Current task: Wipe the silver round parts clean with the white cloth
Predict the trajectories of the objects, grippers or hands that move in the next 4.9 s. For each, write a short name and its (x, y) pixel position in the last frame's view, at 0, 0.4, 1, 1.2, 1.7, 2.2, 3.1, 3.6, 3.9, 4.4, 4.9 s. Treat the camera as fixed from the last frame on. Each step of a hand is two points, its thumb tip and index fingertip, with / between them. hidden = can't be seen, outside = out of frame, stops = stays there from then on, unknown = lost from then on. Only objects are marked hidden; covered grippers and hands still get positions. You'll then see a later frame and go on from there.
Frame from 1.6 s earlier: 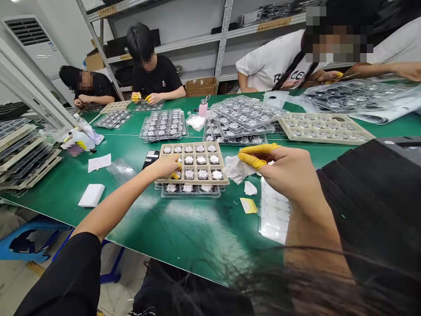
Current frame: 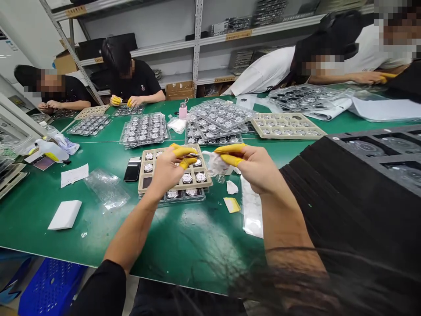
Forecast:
white cloth: (218, 163) (198, 160) (201, 155) (205, 162) (206, 161) (205, 161) (214, 167) (205, 155) (205, 158) (206, 158) (208, 161)
silver round part: (191, 156) (192, 158) (194, 164) (197, 162) (198, 162) (197, 164) (201, 158) (194, 155) (196, 161) (199, 159) (200, 157)
left hand: (189, 159)/(192, 155) (194, 164)/(198, 156) (196, 166)/(201, 163) (198, 165)/(204, 159) (197, 166)/(201, 159) (196, 165)/(202, 159) (195, 163)/(200, 160) (197, 159)/(194, 151) (199, 167)/(204, 157) (193, 164)/(200, 156) (189, 164)/(197, 157)
right hand: (220, 156)/(216, 151) (206, 161)/(200, 156) (207, 163)/(199, 164) (208, 161)/(203, 161) (212, 161)/(204, 157) (210, 163)/(203, 161) (206, 161)/(208, 162) (216, 161)/(205, 155) (209, 159)/(203, 155) (218, 164)/(206, 157) (205, 157)/(206, 158)

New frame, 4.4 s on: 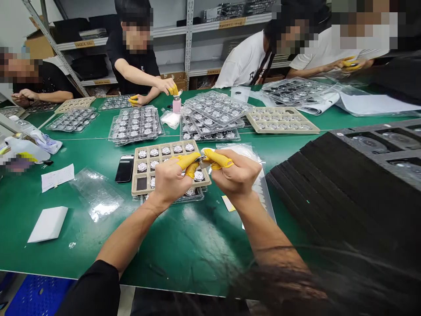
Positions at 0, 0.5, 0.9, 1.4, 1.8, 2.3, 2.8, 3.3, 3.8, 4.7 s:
white cloth: (207, 156) (209, 160) (212, 162) (206, 150) (202, 163) (205, 161) (218, 154) (198, 161) (213, 150) (211, 153)
silver round part: (201, 159) (201, 156) (196, 157) (193, 156) (192, 163) (195, 158) (186, 151) (188, 154) (187, 153) (191, 157)
left hand: (193, 164)/(201, 155) (189, 164)/(197, 156) (189, 159)/(196, 153) (205, 162)/(201, 154) (193, 166)/(202, 160) (197, 162)/(202, 153) (197, 154)/(190, 147) (197, 160)/(189, 154) (195, 156)/(187, 154) (200, 159)/(193, 157)
right hand: (220, 163)/(207, 155) (206, 156)/(207, 156) (206, 160)/(211, 165) (209, 160)/(205, 152) (209, 164)/(199, 158) (216, 160)/(205, 156) (213, 155)/(215, 159) (197, 160)/(196, 158) (217, 143)/(218, 149) (215, 144)/(216, 148)

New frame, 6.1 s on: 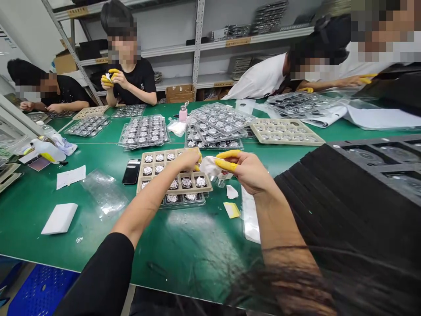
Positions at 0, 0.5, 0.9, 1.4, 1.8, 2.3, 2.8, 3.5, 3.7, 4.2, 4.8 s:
white cloth: (211, 167) (204, 164) (208, 169) (199, 174) (211, 167) (200, 169) (191, 168) (200, 167) (197, 168) (203, 170) (201, 165)
right hand: (214, 163)/(215, 159) (206, 161)/(206, 158) (210, 162)/(212, 161) (201, 170)/(198, 167) (220, 160)/(218, 151) (206, 164)/(206, 156) (201, 171)/(192, 167) (215, 171)/(197, 168) (212, 171)/(195, 169) (210, 169)/(201, 168) (200, 165)/(200, 161)

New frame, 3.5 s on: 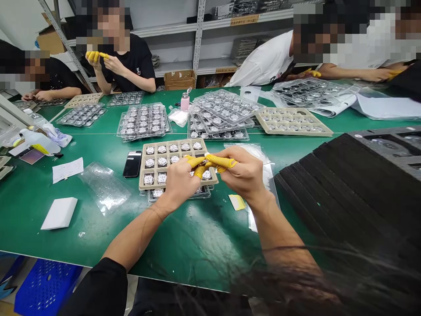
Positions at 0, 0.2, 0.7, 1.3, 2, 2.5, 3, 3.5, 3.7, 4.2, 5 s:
white cloth: (209, 159) (206, 160) (212, 162) (211, 157) (222, 161) (204, 158) (219, 157) (213, 156) (215, 158) (213, 160) (219, 158)
silver round part: (203, 164) (200, 164) (203, 161) (203, 155) (198, 153) (198, 163) (200, 154) (203, 159) (198, 147) (205, 156) (202, 156)
left hand: (199, 168)/(207, 160) (198, 168)/(206, 162) (199, 163)/(205, 157) (211, 161)/(204, 154) (206, 159)/(198, 152) (206, 169)/(207, 161) (209, 159)/(201, 152) (207, 165)/(203, 155) (206, 155)/(197, 145) (214, 162)/(207, 154) (208, 157)/(198, 155)
right hand: (225, 163)/(207, 159) (222, 163)/(205, 161) (220, 160)/(210, 160) (209, 157)/(209, 153) (225, 155)/(218, 152) (221, 164)/(202, 159) (226, 156)/(217, 153) (226, 159)/(212, 158) (219, 153)/(212, 152) (210, 158)/(208, 155) (216, 153)/(217, 147)

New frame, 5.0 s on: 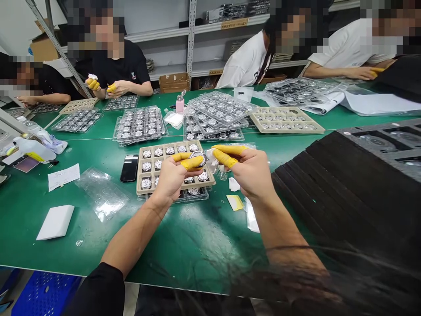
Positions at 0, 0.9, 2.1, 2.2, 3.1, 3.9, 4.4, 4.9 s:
white cloth: (214, 160) (239, 141) (199, 162) (198, 162) (202, 160) (213, 148) (196, 162) (201, 156)
silver round part: hidden (185, 161) (192, 165) (194, 165) (190, 159) (188, 155) (193, 167) (195, 160)
left hand: (204, 159)/(194, 158) (198, 158)/(197, 155) (198, 171)/(198, 163) (198, 171)/(199, 162) (197, 163)/(191, 156) (195, 162)/(189, 155) (196, 170)/(198, 164) (198, 164)/(194, 157)
right hand: (211, 155)/(213, 149) (244, 139)/(247, 132) (205, 167)/(196, 163) (208, 165)/(197, 162) (213, 160)/(204, 156) (220, 155)/(213, 148) (214, 168)/(196, 162) (209, 162)/(203, 153)

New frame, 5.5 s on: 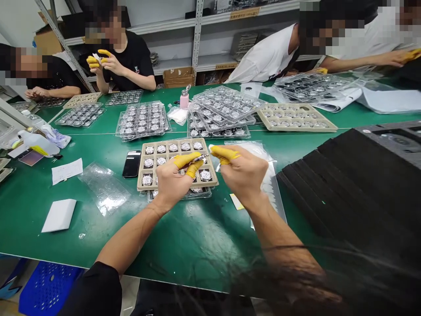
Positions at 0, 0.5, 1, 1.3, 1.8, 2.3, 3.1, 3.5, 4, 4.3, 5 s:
white cloth: (214, 154) (206, 159) (232, 148) (236, 146) (260, 140) (237, 157) (227, 163) (230, 159) (236, 150) (235, 152) (229, 161)
silver round part: (201, 159) (202, 163) (196, 163) (186, 159) (187, 159) (187, 159) hidden hidden hidden hidden hidden
silver round part: hidden hidden hidden hidden hidden (173, 159) (205, 163) (204, 159) (201, 155) (202, 155) (211, 162)
left hand: (201, 163)/(200, 155) (201, 170)/(203, 162) (200, 165)/(200, 161) (189, 160)/(190, 154) (189, 159)/(189, 151) (170, 160)/(174, 155) (214, 170)/(216, 167) (209, 164)/(208, 156) (209, 158)/(206, 151) (209, 159)/(206, 152) (213, 167)/(215, 159)
right hand: (224, 159)/(212, 149) (218, 165)/(204, 158) (237, 138)/(236, 135) (241, 140)/(239, 136) (255, 139)/(260, 126) (234, 155)/(238, 146) (227, 154)/(227, 153) (244, 149)/(246, 152) (242, 153)/(237, 152) (241, 159)/(234, 149) (235, 150)/(230, 147)

